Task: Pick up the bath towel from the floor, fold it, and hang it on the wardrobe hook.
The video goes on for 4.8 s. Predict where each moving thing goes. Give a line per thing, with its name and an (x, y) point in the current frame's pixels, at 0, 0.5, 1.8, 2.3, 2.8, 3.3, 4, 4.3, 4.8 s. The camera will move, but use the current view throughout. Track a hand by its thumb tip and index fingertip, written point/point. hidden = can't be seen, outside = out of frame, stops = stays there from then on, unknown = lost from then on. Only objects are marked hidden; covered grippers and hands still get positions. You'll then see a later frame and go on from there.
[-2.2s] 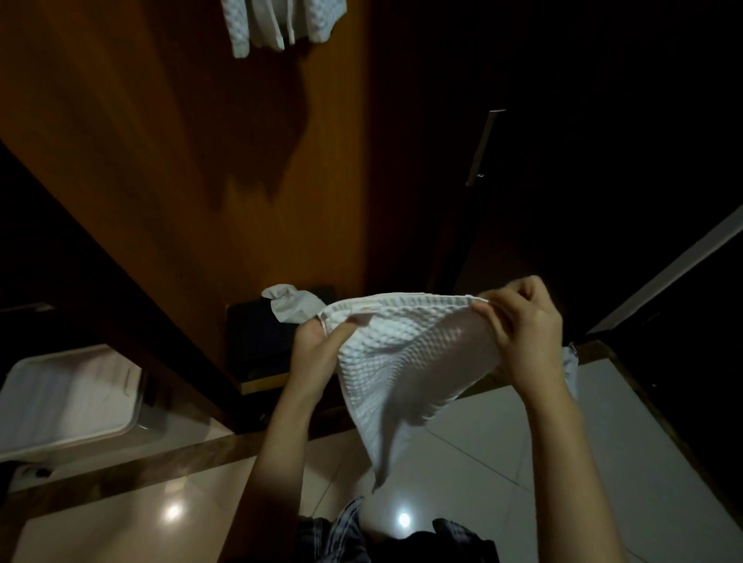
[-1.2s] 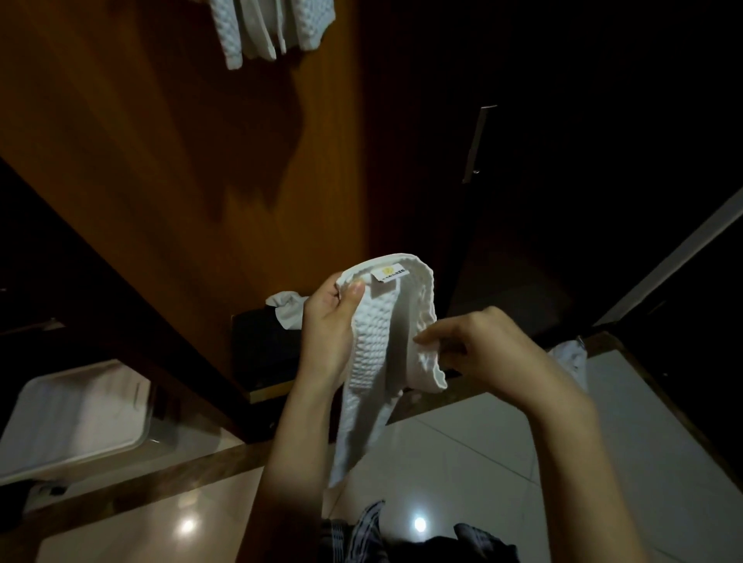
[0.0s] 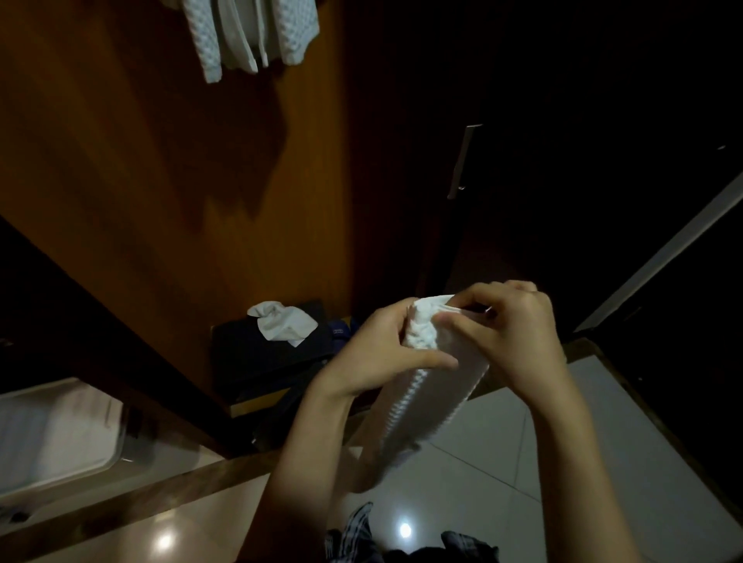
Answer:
white waffle-textured bath towel: (420, 392) (418, 365) (421, 288) (405, 247) (411, 254) (368, 131) (291, 69) (305, 83) (325, 105)
left hand: (451, 348)/(453, 306) (432, 296)/(428, 281) (428, 227)/(435, 204) (338, 123)/(372, 145) (406, 225)/(408, 202) (392, 121)/(395, 138) (406, 18)/(406, 46) unknown
right hand: (432, 317)/(444, 307) (441, 355)/(440, 310) (446, 95)/(420, 120) (433, 215)/(415, 203) (429, 196)/(444, 201) (411, 262)/(413, 276) (391, 270)/(385, 232) unknown

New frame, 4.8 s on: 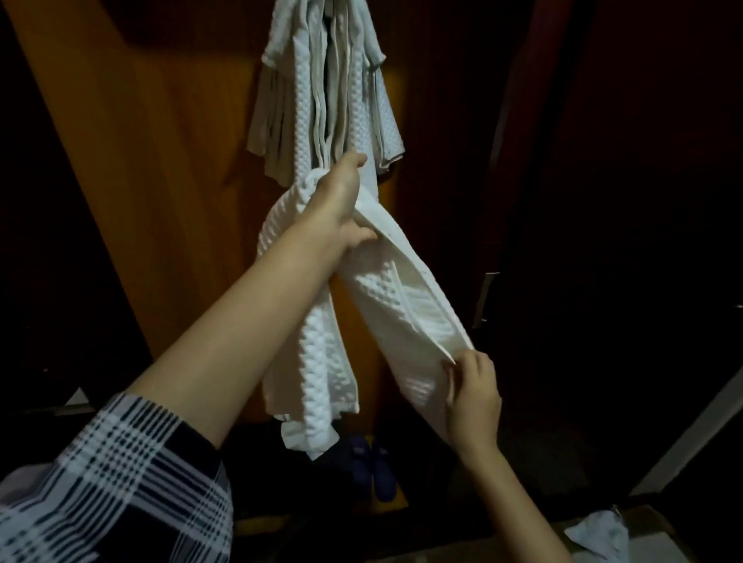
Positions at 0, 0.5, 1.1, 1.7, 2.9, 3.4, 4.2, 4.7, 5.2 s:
white waffle-textured bath towel: (377, 261) (367, 221) (362, 206) (358, 173) outside outside outside stops
left hand: (366, 157)/(355, 178) (382, 153)/(363, 169) (353, 172)/(337, 197) (383, 173)/(359, 186) outside outside/(283, 1) (252, 119)/(249, 96) (293, 154)/(303, 156) (302, 132)/(313, 134)
right hand: (450, 367)/(447, 370) (438, 349)/(440, 351) (450, 297)/(460, 299) (420, 244)/(439, 223) outside (388, 28)/(386, 2) (410, 96)/(411, 86) (358, 138)/(358, 116) (358, 146)/(354, 122)

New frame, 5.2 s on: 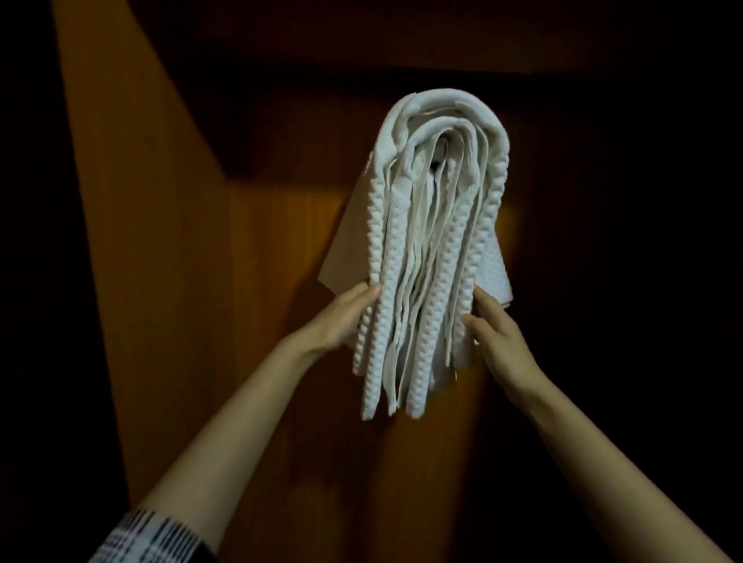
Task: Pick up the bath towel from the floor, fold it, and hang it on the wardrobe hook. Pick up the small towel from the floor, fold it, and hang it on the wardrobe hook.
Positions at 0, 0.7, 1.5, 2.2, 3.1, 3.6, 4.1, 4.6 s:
white waffle-textured bath towel: (439, 104) (468, 317) stops
left hand: (380, 290)/(396, 292) outside unknown
right hand: (458, 314)/(454, 279) outside unknown

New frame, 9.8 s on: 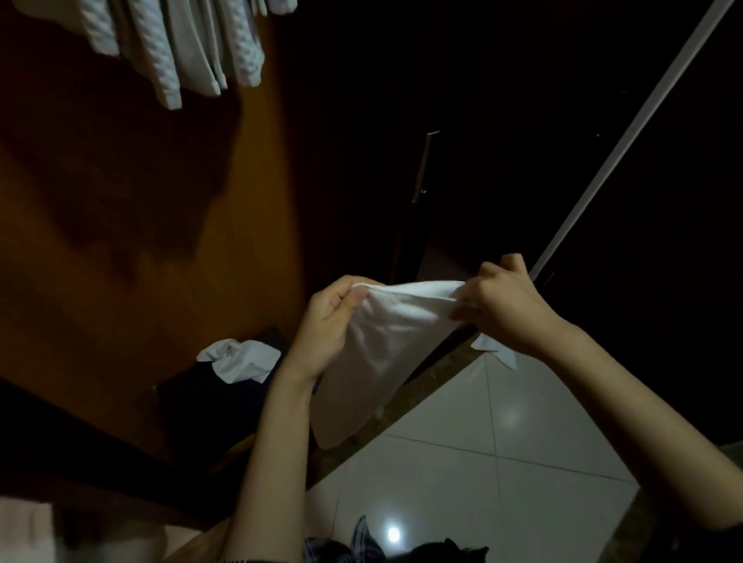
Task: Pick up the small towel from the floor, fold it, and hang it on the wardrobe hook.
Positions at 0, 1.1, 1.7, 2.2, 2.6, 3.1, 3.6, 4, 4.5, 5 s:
small smooth white towel: (377, 354) (372, 403) (359, 376) (351, 394) (387, 411) (390, 394) (383, 321) (412, 290) (397, 264) (371, 268)
left hand: (367, 284)/(387, 286) (307, 344)/(356, 345) (343, 302)/(351, 264) (361, 311)/(342, 261) (376, 313)/(359, 263) (392, 320)/(371, 251) (392, 252)/(397, 231) (442, 280)/(426, 267) (387, 148)/(407, 168) (360, 144)/(391, 186)
right hand: (444, 310)/(450, 306) (425, 321)/(425, 313) (400, 336)/(382, 323) (375, 317)/(383, 316) (396, 309)/(397, 307) (391, 307)/(402, 281) (421, 225)/(407, 236) (428, 88)/(422, 110) (418, 228)/(385, 234) (370, 186)/(355, 205)

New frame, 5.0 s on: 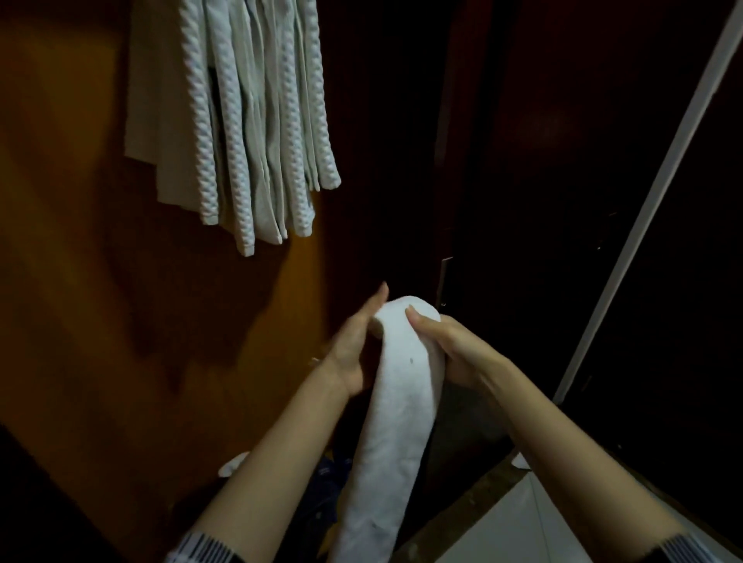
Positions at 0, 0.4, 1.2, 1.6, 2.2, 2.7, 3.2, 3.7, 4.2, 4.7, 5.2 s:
small smooth white towel: (401, 383) (408, 328) (395, 246) (375, 173) outside outside outside outside outside outside outside
left hand: (390, 286)/(415, 313) (418, 280)/(398, 302) (394, 216)/(394, 234) (361, 139)/(366, 145) outside outside outside (141, 14)/outside (163, 91)/(129, 28) (143, 116)/(139, 104) (236, 15)/(249, 4)
right hand: (398, 315)/(385, 328) (415, 326)/(419, 332) (383, 305)/(421, 257) (410, 236)/(405, 224) outside outside outside (308, 29)/(312, 29) (315, 40)/(315, 31) (298, 82)/(305, 71) (356, 84)/(353, 75)

